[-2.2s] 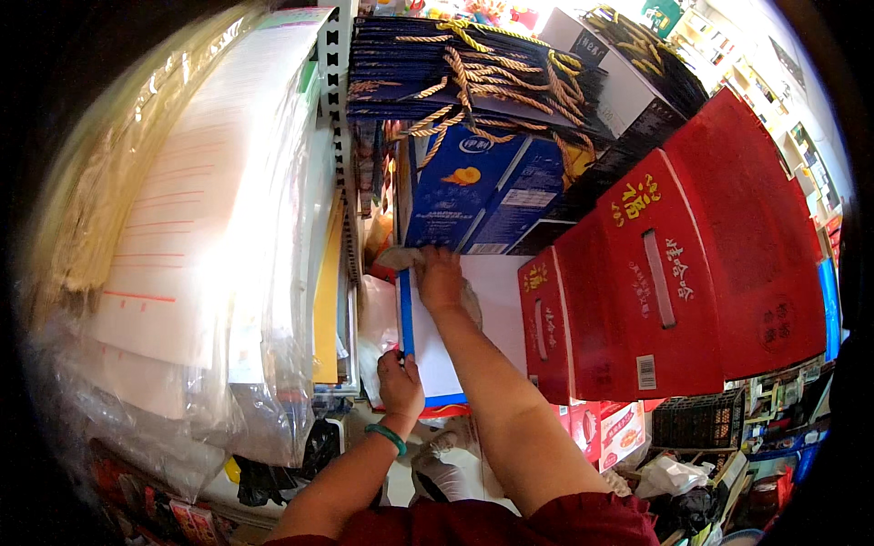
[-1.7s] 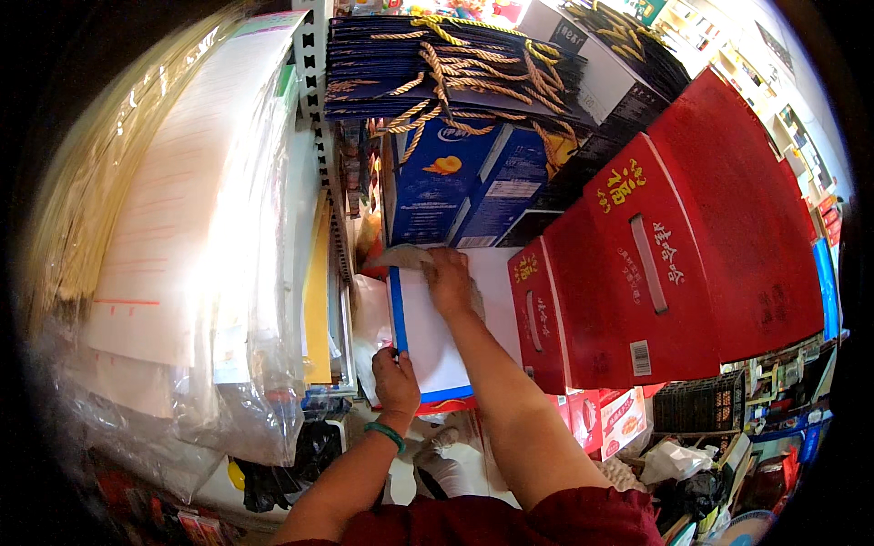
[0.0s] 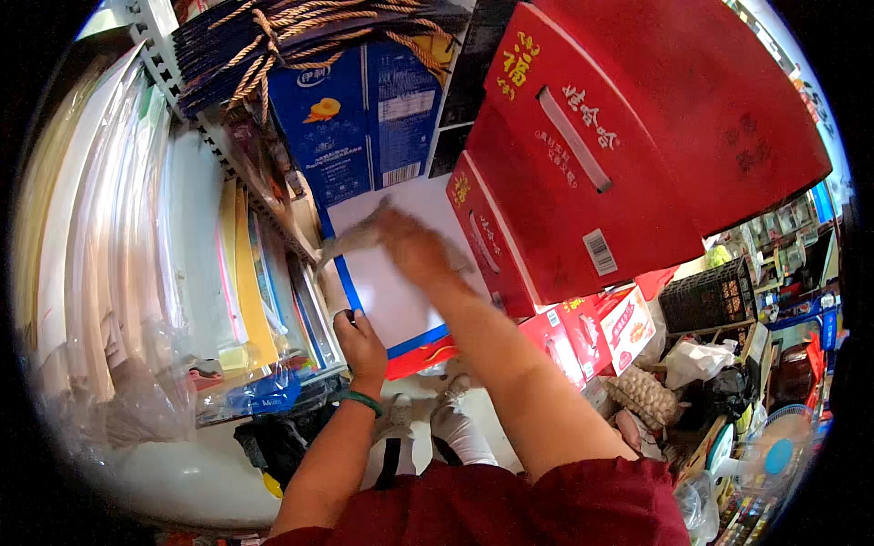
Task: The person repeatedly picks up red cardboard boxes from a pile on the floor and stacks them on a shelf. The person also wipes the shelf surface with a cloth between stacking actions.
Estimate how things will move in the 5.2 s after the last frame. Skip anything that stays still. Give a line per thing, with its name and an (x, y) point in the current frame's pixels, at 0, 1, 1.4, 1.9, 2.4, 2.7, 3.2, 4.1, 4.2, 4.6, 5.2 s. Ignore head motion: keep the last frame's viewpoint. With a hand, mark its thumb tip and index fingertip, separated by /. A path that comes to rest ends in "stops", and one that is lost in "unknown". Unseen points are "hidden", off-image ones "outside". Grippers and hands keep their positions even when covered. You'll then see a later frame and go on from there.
beige wiping cloth: (366, 235) (381, 302) (374, 212) (366, 302) (444, 342) (510, 381) (533, 413) (577, 394) (588, 393) (643, 397) (613, 422)
left hand: (360, 313)/(356, 316) (357, 350)/(359, 352) (367, 423)/(366, 424) (375, 408)/(375, 407) (385, 393)/(387, 392) (419, 382)/(424, 378) (523, 405)/(532, 390) (579, 371)/(592, 370) (594, 380)/(607, 380) (649, 432)/(653, 391) (623, 427)/(624, 417)
right hand: (394, 235)/(389, 216) (401, 326)/(398, 297) (389, 220)/(399, 194) (366, 329)/(357, 304) (469, 357)/(468, 335) (541, 374)/(518, 363) (565, 406)/(544, 391) (605, 396)/(610, 376) (595, 410)/(599, 375) (644, 393)/(634, 372) (601, 442)/(614, 416)

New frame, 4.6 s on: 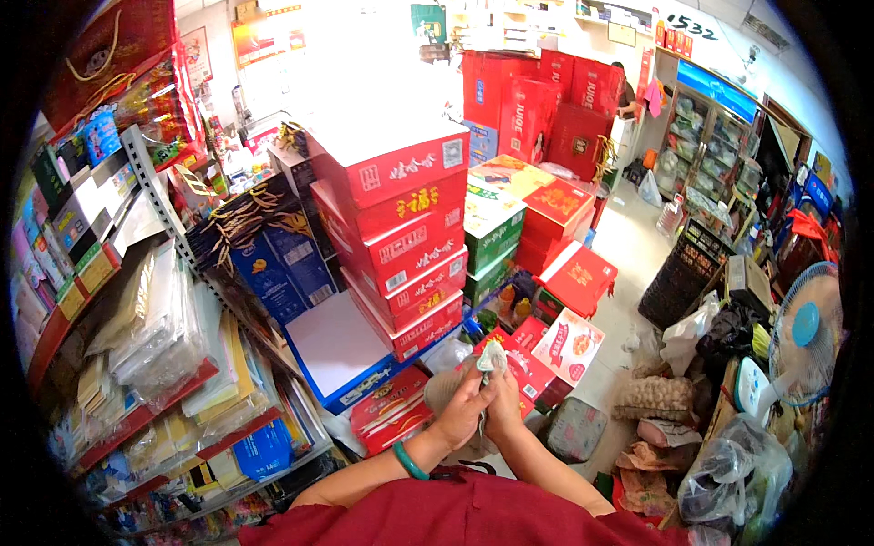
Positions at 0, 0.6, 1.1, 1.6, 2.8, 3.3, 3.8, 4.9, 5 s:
beige wiping cloth: (489, 363) (508, 403) (540, 423) (584, 432) (662, 409) (656, 382) (655, 336) (668, 320) (669, 320)
left hand: (493, 383)/(493, 355) (515, 402)/(519, 396) (547, 413)/(553, 412) (599, 423)/(600, 427) (573, 373)/(573, 376) (557, 362)/(556, 364) (568, 316)/(560, 308) (551, 232)/(543, 221) (550, 232)/(543, 220)
right hand: (494, 361)/(483, 352) (505, 423)/(518, 401) (537, 445)/(561, 424) (581, 447)/(594, 424) (678, 403)/(675, 394) (670, 373)/(666, 367) (662, 327)/(656, 325) (672, 312)/(668, 312) (673, 311)/(668, 311)

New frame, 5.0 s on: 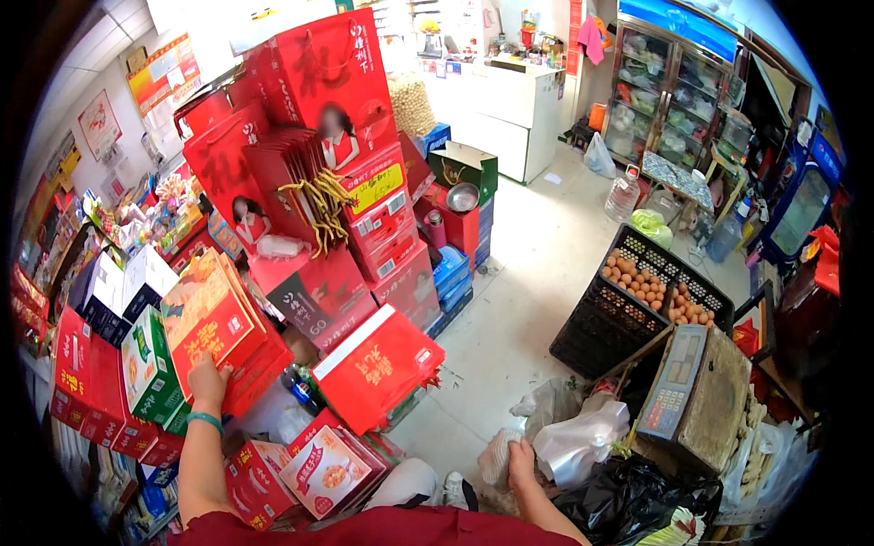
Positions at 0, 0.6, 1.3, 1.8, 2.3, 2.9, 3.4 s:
beige wiping cloth: (500, 456) (502, 442) (536, 376) (574, 310) (566, 237) (590, 219) (573, 168)
red and orange gift box with gold characters: (206, 317) (209, 314) (217, 292) (217, 292) (217, 292) hidden hidden
left hand: (227, 370)/(210, 361) (227, 369)/(207, 357) (303, 307)/(285, 295) (460, 258)/(446, 248) (472, 220)/(458, 218) (502, 163)/(492, 163) (505, 144)/(494, 148)
right hand: (512, 443)/(509, 436) (513, 430)/(508, 424) (546, 362)/(541, 361) (581, 301)/(578, 301) (576, 229)/(579, 233) (594, 211)/(599, 216) (575, 163)/(578, 167)

